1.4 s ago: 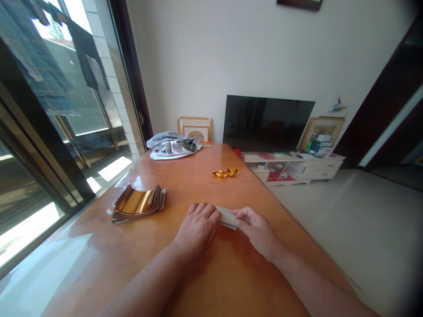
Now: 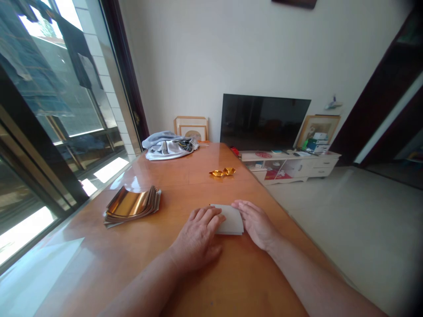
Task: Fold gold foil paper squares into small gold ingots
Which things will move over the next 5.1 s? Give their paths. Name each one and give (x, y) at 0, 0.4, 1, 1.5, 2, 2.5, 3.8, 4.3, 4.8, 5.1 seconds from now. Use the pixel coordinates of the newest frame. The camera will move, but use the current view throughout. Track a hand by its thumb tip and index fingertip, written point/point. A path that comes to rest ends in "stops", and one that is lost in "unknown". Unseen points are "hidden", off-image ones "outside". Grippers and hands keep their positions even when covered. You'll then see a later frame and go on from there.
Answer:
gold foil paper sheet with white back: (227, 220) (226, 214) (219, 218) (213, 218) (215, 218) (220, 223) stops
left hand: (216, 244)/(226, 223) (220, 220)/(209, 201) (217, 219)/(214, 214) (215, 220)/(208, 211) (218, 223)/(209, 209) (212, 244)/(216, 233) (210, 229)/(210, 233) (209, 228)/(210, 233) (210, 229)/(210, 232) (206, 230)/(208, 231)
right hand: (241, 204)/(238, 204) (249, 199)/(240, 202) (239, 209)/(236, 198) (231, 230)/(227, 232) (231, 232)/(228, 235) (232, 235)/(230, 241) (236, 228)/(236, 231) stops

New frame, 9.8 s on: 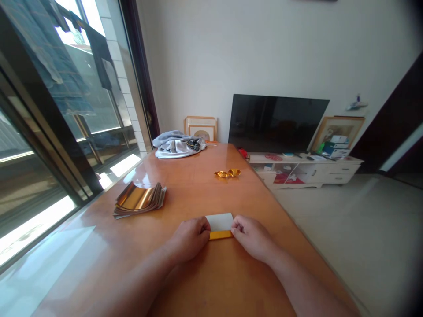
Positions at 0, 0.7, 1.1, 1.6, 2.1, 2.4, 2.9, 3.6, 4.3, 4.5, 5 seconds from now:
left hand: (207, 233)/(208, 235) (204, 234)/(207, 235) (202, 233)/(205, 233) (206, 234)/(208, 236) (207, 236)/(208, 236) (207, 235)/(208, 237) (205, 236)/(207, 238) (222, 243)/(227, 249) (221, 244)/(223, 243) (220, 247)/(224, 242) (218, 246)/(222, 244)
right hand: (235, 230)/(236, 233) (236, 231)/(234, 232) (237, 231)/(233, 230) (235, 231)/(235, 233) (236, 232)/(235, 234) (236, 232)/(235, 233) (236, 231)/(234, 233) (236, 231)/(235, 232) (240, 228)/(232, 223) (229, 247)/(225, 231) (232, 258)/(234, 232)

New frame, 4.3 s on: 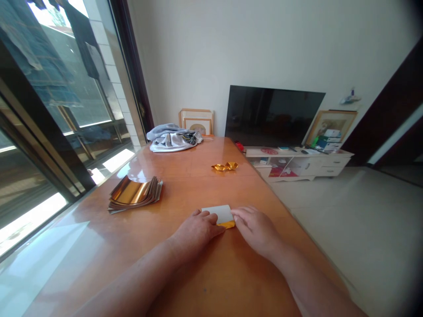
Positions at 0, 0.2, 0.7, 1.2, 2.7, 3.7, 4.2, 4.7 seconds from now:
left hand: (219, 235)/(221, 235) (218, 237)/(222, 233) (216, 237)/(220, 236) (214, 237)/(222, 233) (204, 230)/(210, 229) (203, 238)/(206, 246) (204, 237)/(207, 247) (208, 235)/(212, 241)
right hand: (237, 219)/(229, 215) (227, 238)/(223, 223) (230, 248)/(232, 224) (238, 241)/(227, 220) (216, 258)/(214, 236) (225, 233)/(228, 230) (242, 230)/(244, 227) (228, 212)/(225, 205)

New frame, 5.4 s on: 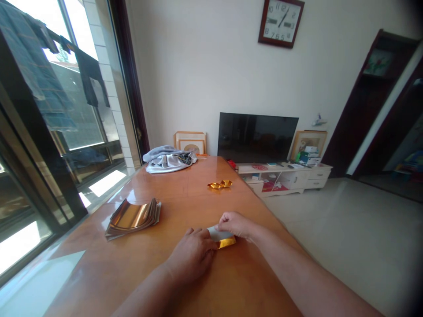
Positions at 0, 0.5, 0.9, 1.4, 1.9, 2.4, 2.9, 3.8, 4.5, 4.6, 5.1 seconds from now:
gold foil paper sheet with white back: (221, 236) (224, 220) (218, 224) (216, 238) (215, 241) (213, 243) (213, 243) (213, 238) stops
left hand: (213, 251)/(218, 255) (210, 227)/(209, 225) (210, 232)/(204, 217) (200, 237)/(208, 233) (199, 238)/(207, 238) (196, 239)/(203, 240) (197, 244)/(205, 247) (204, 248)/(202, 251) (206, 236)/(201, 243) (205, 231)/(202, 238) (202, 236)/(204, 230)
right hand: (218, 230)/(220, 229) (228, 220)/(227, 212) (221, 233)/(222, 226) (234, 229)/(228, 221) (223, 229)/(217, 231) (222, 236)/(217, 235) (223, 236)/(217, 234) (216, 254)/(213, 244) (224, 228)/(226, 233) (224, 226)/(228, 234) (221, 230)/(224, 225)

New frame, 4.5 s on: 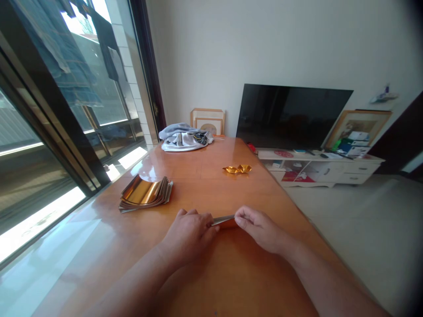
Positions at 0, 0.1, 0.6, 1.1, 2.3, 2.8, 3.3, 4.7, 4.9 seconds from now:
left hand: (216, 227)/(210, 232) (215, 221)/(211, 227) (211, 224)/(214, 218) (214, 225)/(214, 228) (207, 237)/(210, 238) (208, 237)/(211, 237) (216, 239)/(224, 238) (223, 246)/(229, 234) (224, 246)/(229, 234)
right hand: (238, 221)/(239, 226) (238, 218)/(241, 227) (234, 220)/(237, 216) (226, 237)/(225, 234) (228, 242)/(226, 235) (229, 244)/(225, 233) (229, 241)/(225, 233) (242, 226)/(237, 227) (243, 226)/(237, 227)

